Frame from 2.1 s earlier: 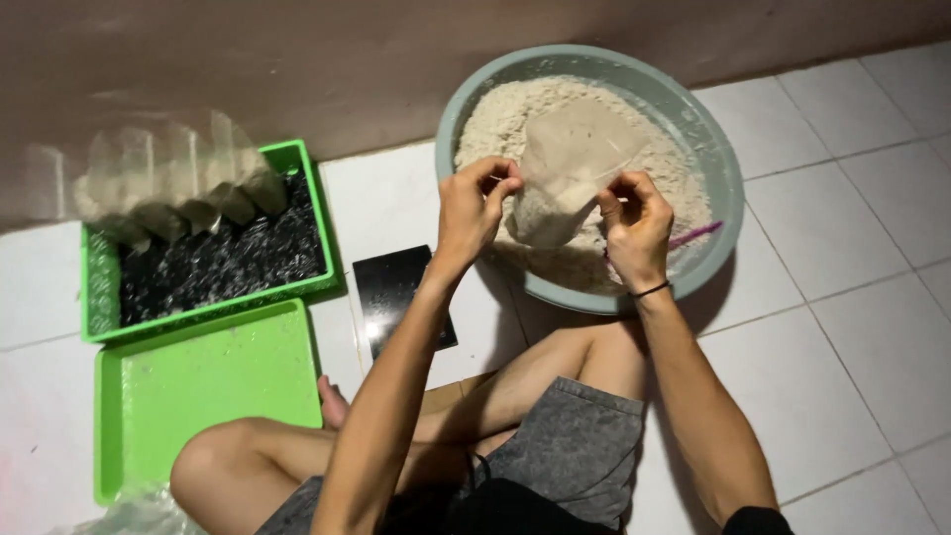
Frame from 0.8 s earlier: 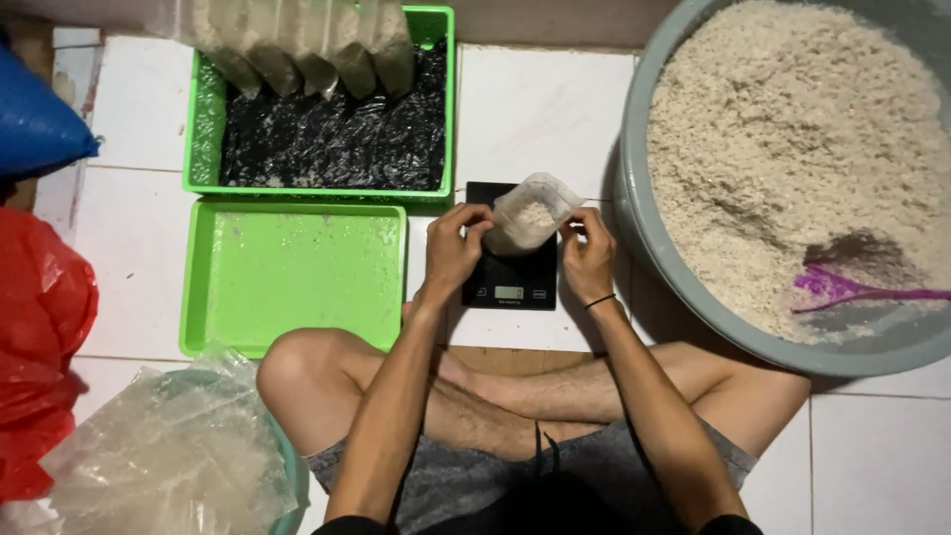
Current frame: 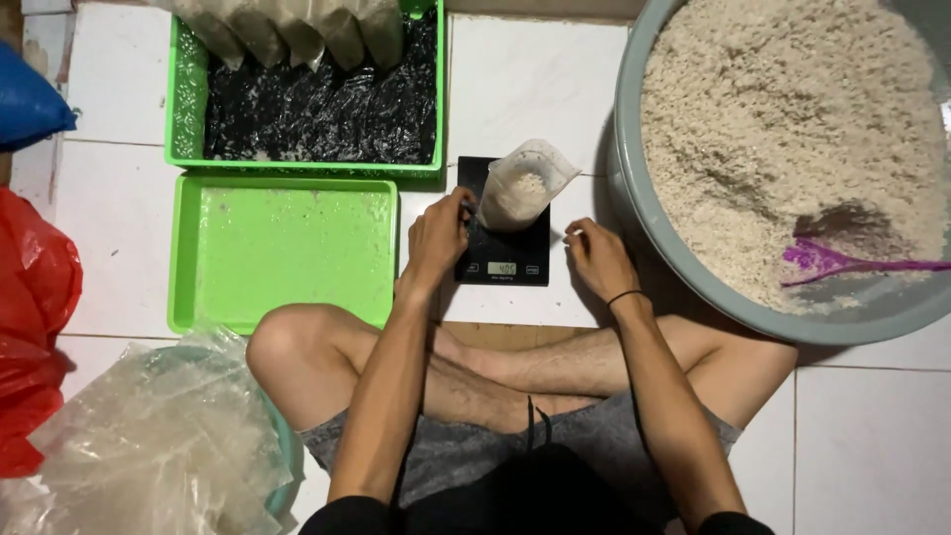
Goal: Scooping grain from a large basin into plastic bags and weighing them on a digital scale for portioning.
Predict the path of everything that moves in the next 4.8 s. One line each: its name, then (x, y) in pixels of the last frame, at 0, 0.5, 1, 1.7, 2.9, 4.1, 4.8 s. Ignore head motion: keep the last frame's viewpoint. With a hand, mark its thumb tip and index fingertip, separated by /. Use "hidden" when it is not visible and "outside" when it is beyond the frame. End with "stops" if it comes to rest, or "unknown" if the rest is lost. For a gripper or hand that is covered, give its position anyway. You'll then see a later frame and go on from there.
left hand: (459, 228)/(474, 206) (458, 226)/(467, 217) (464, 226)/(469, 194) (437, 230)/(442, 216) (518, 189)/(508, 175) (484, 167)/(483, 169) (480, 167)/(478, 163)
right hand: (574, 237)/(569, 232) (578, 220)/(575, 224) (583, 220)/(581, 211) (579, 240)/(560, 219) (531, 184)/(537, 176) (523, 170)/(530, 167) (524, 172)/(531, 169)

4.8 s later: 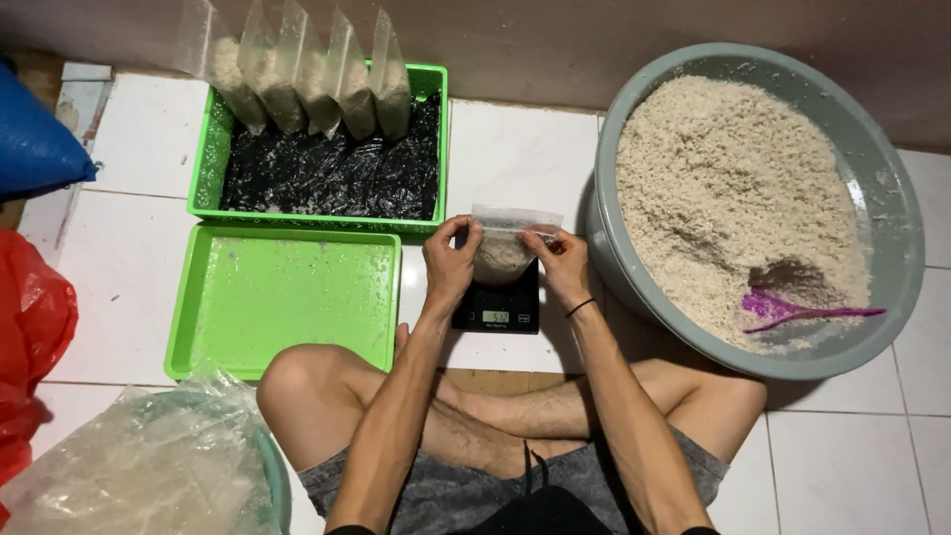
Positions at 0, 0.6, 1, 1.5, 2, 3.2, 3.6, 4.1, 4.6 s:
left hand: (479, 227)/(477, 223) (482, 227)/(481, 227) (495, 235)/(490, 230) (498, 238)/(494, 238) (502, 240)/(497, 236) stops

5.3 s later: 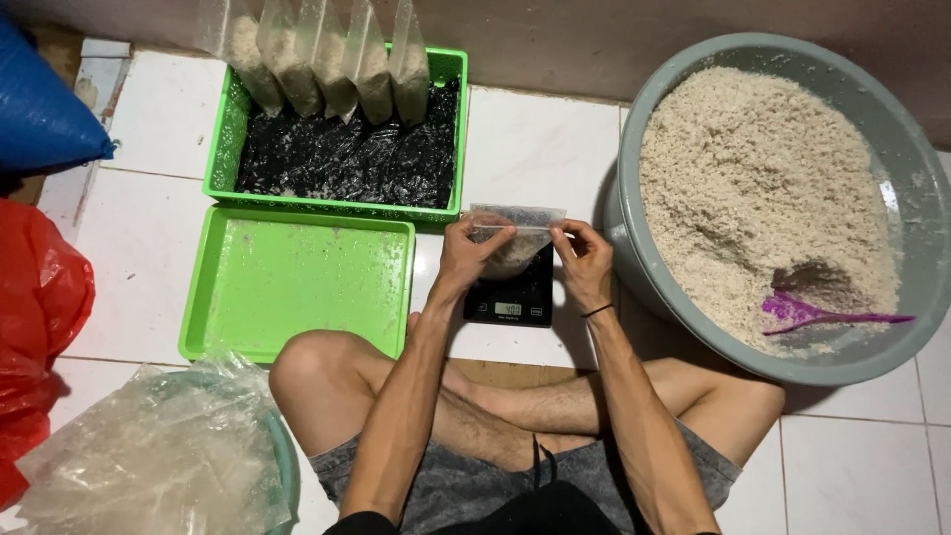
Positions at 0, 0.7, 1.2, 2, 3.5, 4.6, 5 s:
clear plastic bag filled with grain: (514, 242) (514, 246) (515, 245) (490, 230) (443, 71) (442, 59) (443, 80)
left hand: (524, 241)/(515, 234) (518, 236)/(512, 228) (521, 260)/(495, 205) (517, 277)/(485, 252) (460, 105)/(421, 93) (448, 95)/(436, 86) (448, 151)/(417, 127)
right hand: (552, 229)/(553, 226) (523, 233)/(530, 230) (521, 233)/(527, 227) (549, 240)/(563, 208) (539, 269)/(530, 261) (536, 280)/(521, 274) (539, 282)/(524, 277)

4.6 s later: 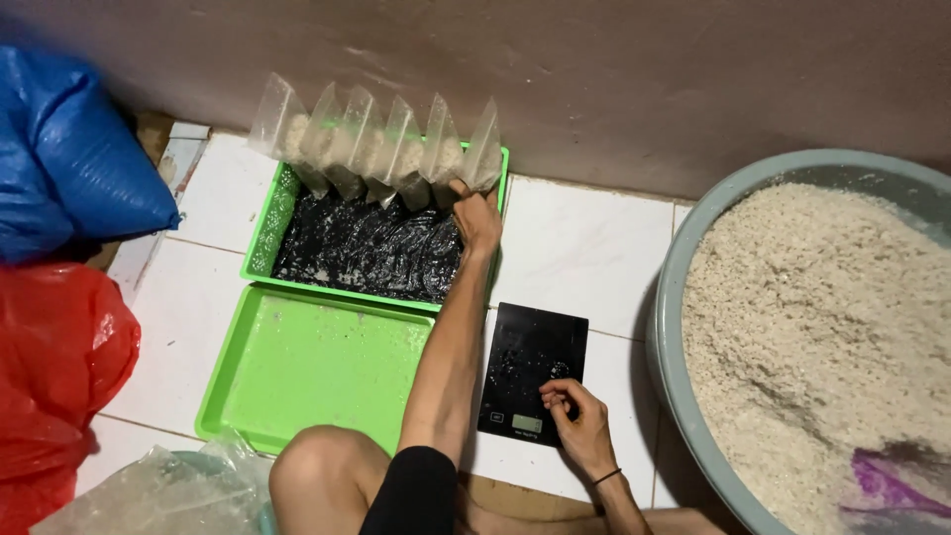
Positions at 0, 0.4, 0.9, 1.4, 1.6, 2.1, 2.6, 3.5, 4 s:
clear plastic zip bag: hidden hidden hidden hidden hidden outside outside (584, 387) (553, 415)
left hand: (484, 192)/(473, 182) (476, 251)/(448, 223) (250, 467)/(255, 440) outside outside outside outside (493, 405)/(497, 388) (516, 417)/(522, 391)
right hand: (557, 401)/(541, 393) (561, 401)/(545, 393) (526, 433)/(521, 423) (539, 439)/(529, 427) (544, 439)/(534, 428) (540, 442)/(529, 431) (461, 473)/(456, 457) (619, 423)/(627, 387) (600, 420)/(599, 386)

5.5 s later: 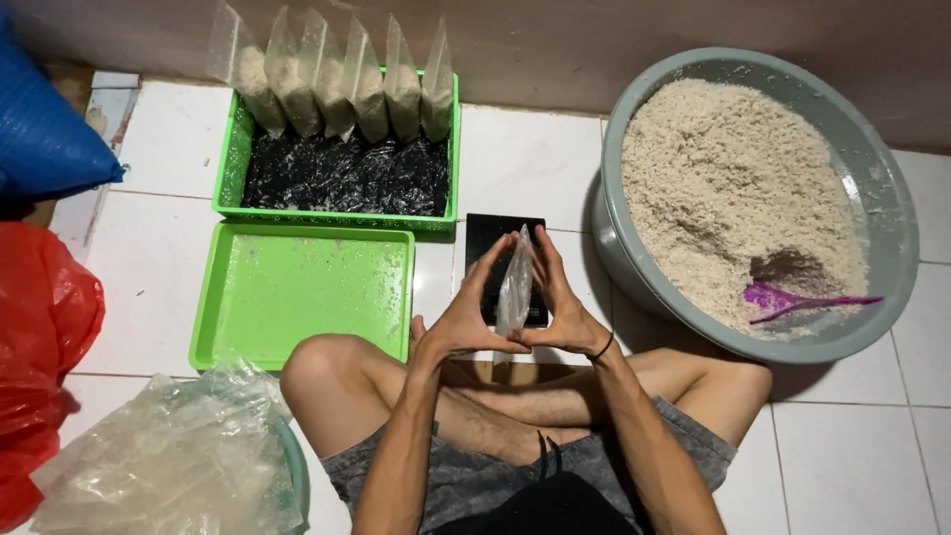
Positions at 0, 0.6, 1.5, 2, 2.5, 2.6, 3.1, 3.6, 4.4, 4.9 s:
clear plastic zip bag: (516, 287) (506, 277) (507, 274) (513, 278) (514, 291) (515, 294) (509, 303) (506, 304) (522, 273) (522, 278)
left hand: (529, 352)/(507, 235) (524, 324)/(495, 242) (509, 311)/(484, 229) (465, 257)/(467, 256) (460, 262)/(474, 268) (464, 268)/(475, 272) (462, 253)/(473, 260) (454, 258)/(462, 265) (457, 250)/(472, 253) (464, 255)/(469, 272)
right hand: (509, 341)/(544, 226) (549, 267)/(548, 238) (549, 269)/(539, 255) (562, 275)/(553, 258) (565, 282)/(553, 268) (567, 284)/(555, 272) (552, 299)/(537, 283) (555, 302)/(536, 289) (581, 271)/(572, 255) (587, 272)/(575, 262)

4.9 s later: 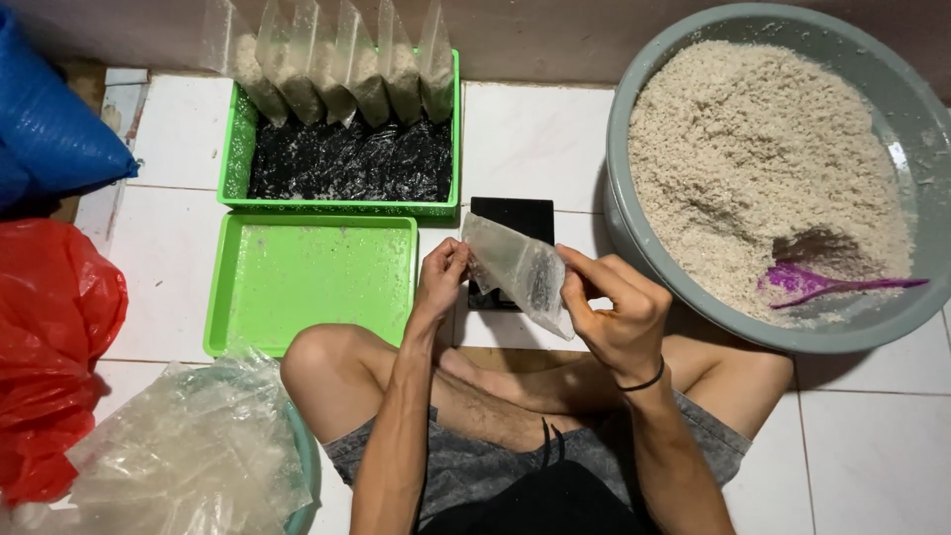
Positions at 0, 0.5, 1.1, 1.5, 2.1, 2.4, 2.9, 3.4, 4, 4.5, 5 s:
clear plastic zip bag: (517, 269) (522, 251) (524, 254) (542, 247) (523, 287) (546, 290) (740, 226) (764, 188) (765, 234) (746, 215) (789, 234)
purple plastic scoop: (823, 284) (823, 284) (823, 284) (823, 284) (823, 284) (823, 284) (823, 284) (792, 278) (785, 284) (826, 268) (782, 278)
left hand: (464, 244)/(469, 261) (481, 249)/(488, 250) (476, 256)/(481, 259) (517, 291)/(469, 218) (537, 329)/(515, 245) (568, 335)/(533, 235) (757, 293)/(742, 146) (799, 244)/(759, 140) (770, 299)/(754, 174) (771, 276)/(722, 163) (770, 288)/(765, 175)
right hand: (576, 265)/(561, 254) (573, 257)/(560, 244) (577, 254)/(568, 236) (587, 244)/(579, 225) (557, 275)/(545, 263) (569, 275)/(559, 259) (835, 238)/(843, 204) (895, 286)/(890, 279) (840, 295)/(858, 287) (880, 284)/(900, 292) (819, 289)/(840, 298)

